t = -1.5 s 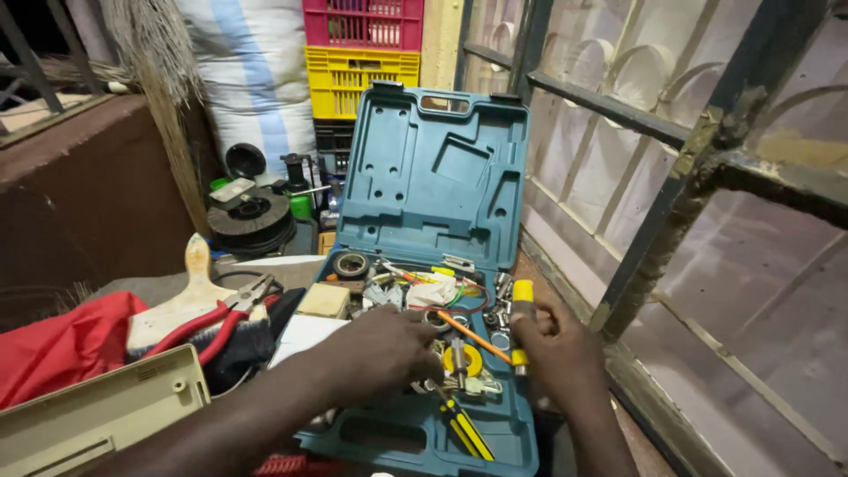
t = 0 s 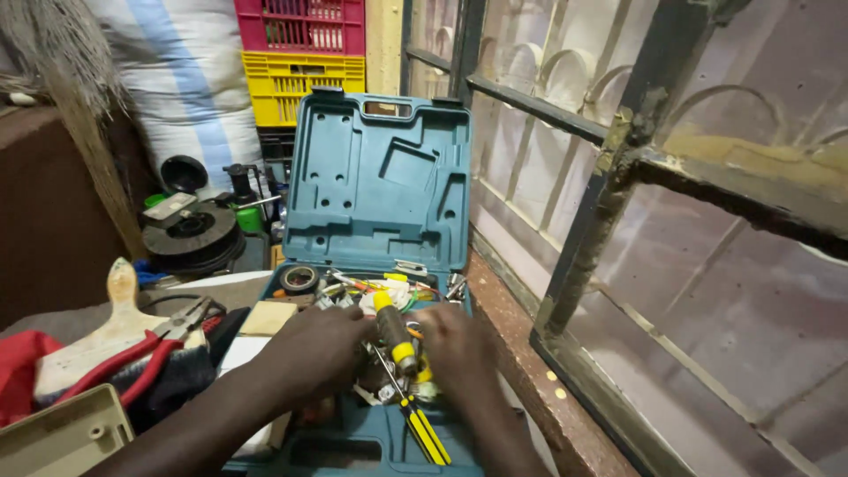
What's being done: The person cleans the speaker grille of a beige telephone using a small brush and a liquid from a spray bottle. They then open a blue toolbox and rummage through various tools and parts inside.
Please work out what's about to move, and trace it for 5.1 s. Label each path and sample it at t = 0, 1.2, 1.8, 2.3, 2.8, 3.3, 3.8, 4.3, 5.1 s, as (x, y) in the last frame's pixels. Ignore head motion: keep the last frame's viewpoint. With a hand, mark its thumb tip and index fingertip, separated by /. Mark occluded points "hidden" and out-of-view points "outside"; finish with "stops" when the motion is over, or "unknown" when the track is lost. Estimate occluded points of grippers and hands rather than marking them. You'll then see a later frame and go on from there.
orange pencil: (415, 333) (462, 295) (424, 309) (415, 290) (455, 297) (447, 307) stops
flat metal blade: hidden (452, 326) (404, 325) (382, 328) (326, 342) (329, 353) (336, 360) (349, 358) (357, 362)
left hand: (355, 360)/(380, 332) (340, 376)/(353, 380) (384, 323)/(389, 338) (361, 325)/(351, 345) (314, 345)/(321, 370) (317, 354)/(309, 377) (326, 358)/(336, 393) (336, 350)/(323, 376) (347, 362)/(348, 382)
right hand: (426, 310)/(415, 327) (458, 335)/(457, 322) (416, 342)/(412, 324) (407, 337)/(398, 326) (456, 325)/(461, 343) (453, 345)/(442, 342) (446, 359)/(454, 376) (441, 354)/(442, 337) (437, 346)/(445, 358)

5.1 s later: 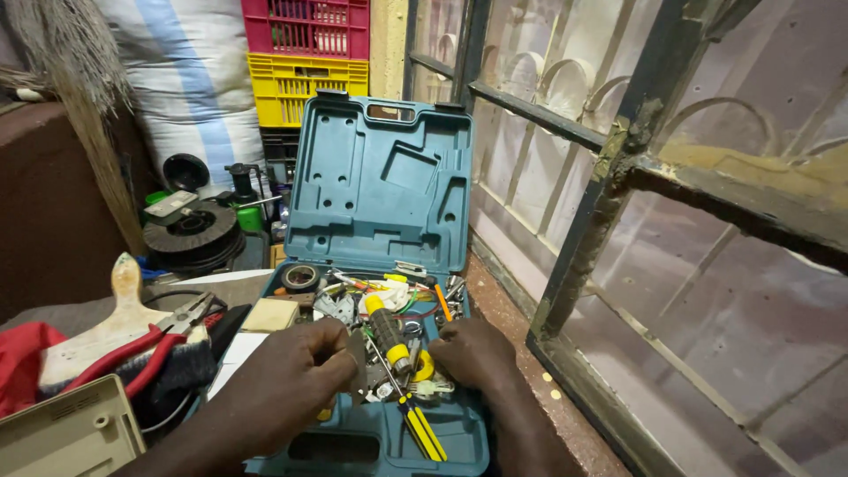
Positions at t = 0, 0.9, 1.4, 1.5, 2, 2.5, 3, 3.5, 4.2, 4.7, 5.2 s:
thick yellow and grey screwdriver: (386, 333) (386, 333) (386, 333) (386, 333) (397, 347) (452, 321) stops
flat metal blade: (358, 362) (383, 357) (466, 311) (481, 312) (469, 329) hidden hidden hidden hidden hidden hidden
yellow and black striped screwdriver: (419, 427) (419, 427) (419, 427) (419, 427) (419, 427) (419, 427) (419, 427) (433, 437) (452, 424) (444, 424) (441, 427)
left hand: (348, 361)/(349, 381) (370, 352)/(366, 374) (352, 348)/(365, 352) (351, 345)/(366, 314) (376, 345)/(401, 322) (413, 336)/(446, 280) (354, 371)/(353, 367) (363, 342)/(366, 342) (350, 341)/(366, 335) (320, 307)/(324, 316) (348, 352)/(355, 359)
right hand: (435, 348)/(443, 360) (417, 334)/(407, 320) (458, 322)/(457, 299) (476, 323)/(482, 297) (492, 315)/(473, 311) (444, 334)/(455, 354) (413, 372)/(420, 373) (382, 375)/(396, 380) (455, 359)/(460, 362) (448, 365)/(447, 355) (434, 363)/(433, 360)

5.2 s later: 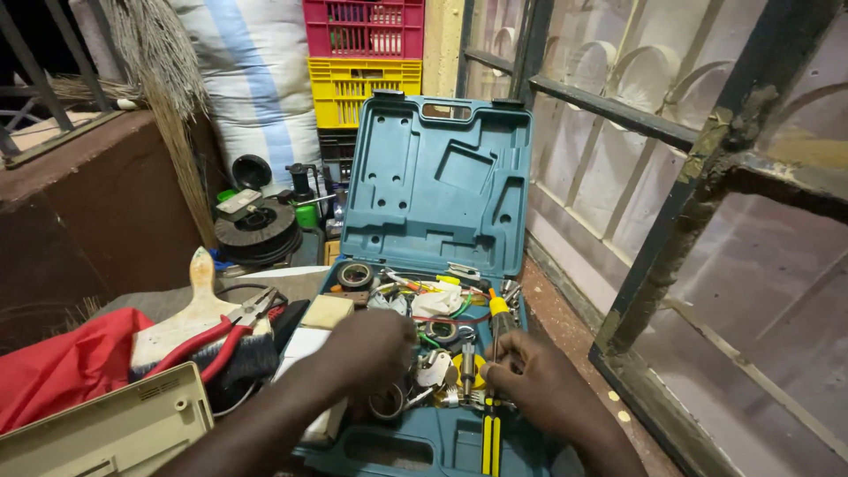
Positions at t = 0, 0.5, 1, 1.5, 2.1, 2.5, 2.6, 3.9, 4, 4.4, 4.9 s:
left hand: (398, 350)/(405, 357) (445, 375)/(432, 370) (380, 315)/(404, 281) (333, 294)/(349, 300) (305, 317)/(309, 306) (369, 287)/(378, 284) (366, 289)/(363, 290) (374, 280)/(379, 285) (364, 255)/(366, 267) (377, 272)/(383, 284) (449, 286)/(449, 273)
right hand: (485, 367)/(484, 364) (490, 374)/(501, 365) (472, 363)/(489, 346) (477, 359)/(488, 352) (479, 361)/(493, 370) (478, 358)/(487, 356) (476, 356)/(487, 359) (494, 333)/(497, 337) stops

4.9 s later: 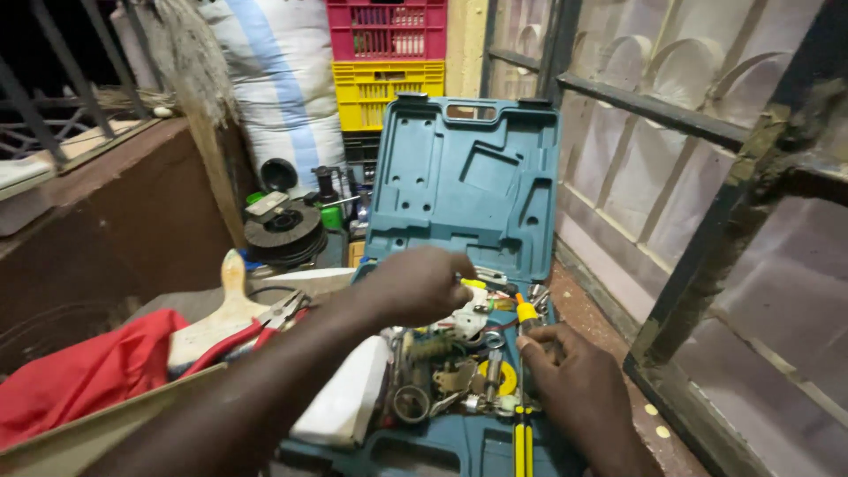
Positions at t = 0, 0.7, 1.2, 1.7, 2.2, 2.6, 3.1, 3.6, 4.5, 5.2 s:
thin grey tape ring: (411, 404) (411, 404) (410, 406) (483, 362) hidden hidden hidden (480, 389) stops
cream terminal block strip: (429, 348) (429, 348) (429, 348) (429, 348) (429, 348) (427, 351) (421, 385) (429, 384) (441, 383) (441, 383)
left hand: (474, 293)/(474, 279) (314, 436)/(327, 413) (350, 412)/(363, 395) (378, 379)/(364, 349) (374, 390)/(369, 366) (374, 388)/(365, 367) (379, 384)/(366, 362) stops
right hand: (522, 341)/(527, 344) (441, 400)/(435, 383) (387, 435)/(403, 393) (463, 383)/(478, 366) (466, 393)/(466, 362) (431, 351)/(424, 336) (423, 370)/(427, 378) (405, 346)/(397, 331) (406, 319)/(397, 306) (433, 271)/(427, 267)

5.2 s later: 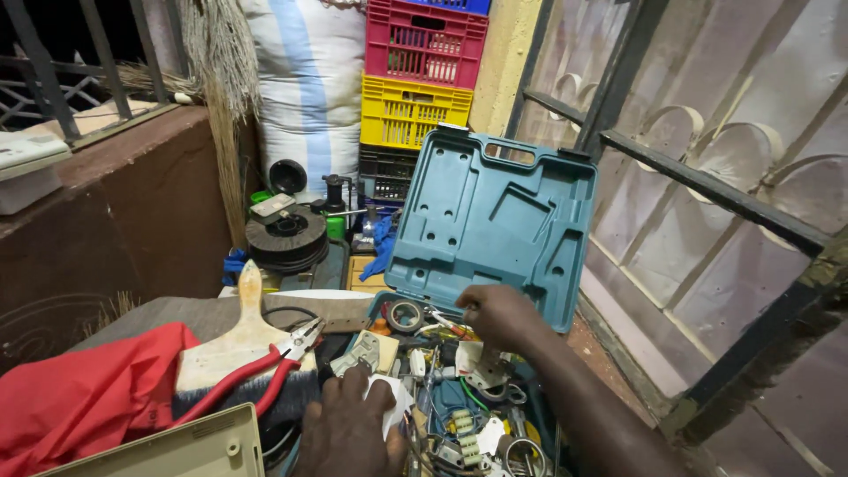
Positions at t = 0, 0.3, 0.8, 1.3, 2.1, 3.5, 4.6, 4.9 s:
grey metal mounting plate: (358, 355) (358, 355) (358, 355) (358, 355) (358, 355) (358, 355) (453, 389) (456, 395)
right hand: (464, 313)/(456, 307) (461, 331)/(453, 325) (462, 301)/(465, 308) (473, 300)/(466, 301) (442, 337)/(431, 335) (413, 322)/(411, 320) (455, 355)/(453, 364) (385, 353)/(386, 325)

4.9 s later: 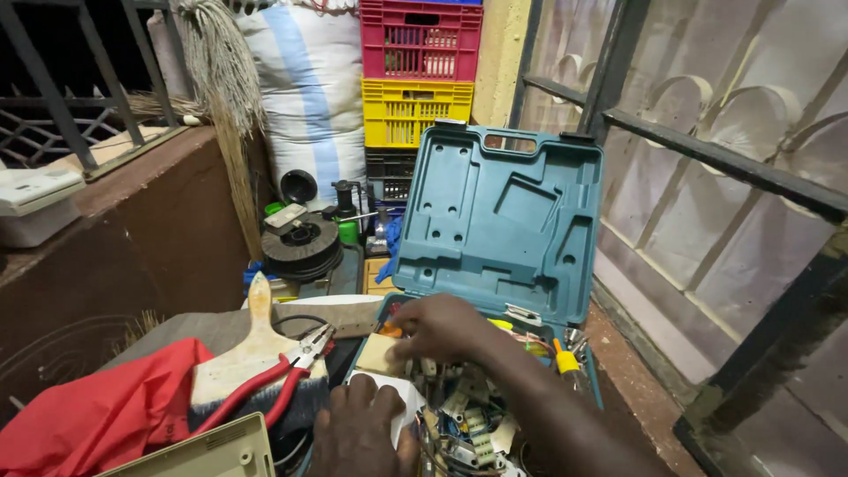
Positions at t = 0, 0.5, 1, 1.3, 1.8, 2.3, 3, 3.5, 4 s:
small beige box: (380, 354) (376, 353) (379, 353) (380, 350) (391, 341) (393, 330) (375, 353) (386, 351) (386, 351)
right hand: (391, 357)/(392, 328) (385, 372)/(372, 331) (393, 353)/(385, 343) (393, 363)/(392, 343) (403, 327)/(396, 320) (406, 309)/(400, 321) (387, 354)/(389, 338) (439, 325)/(445, 326) (446, 332)/(419, 321)

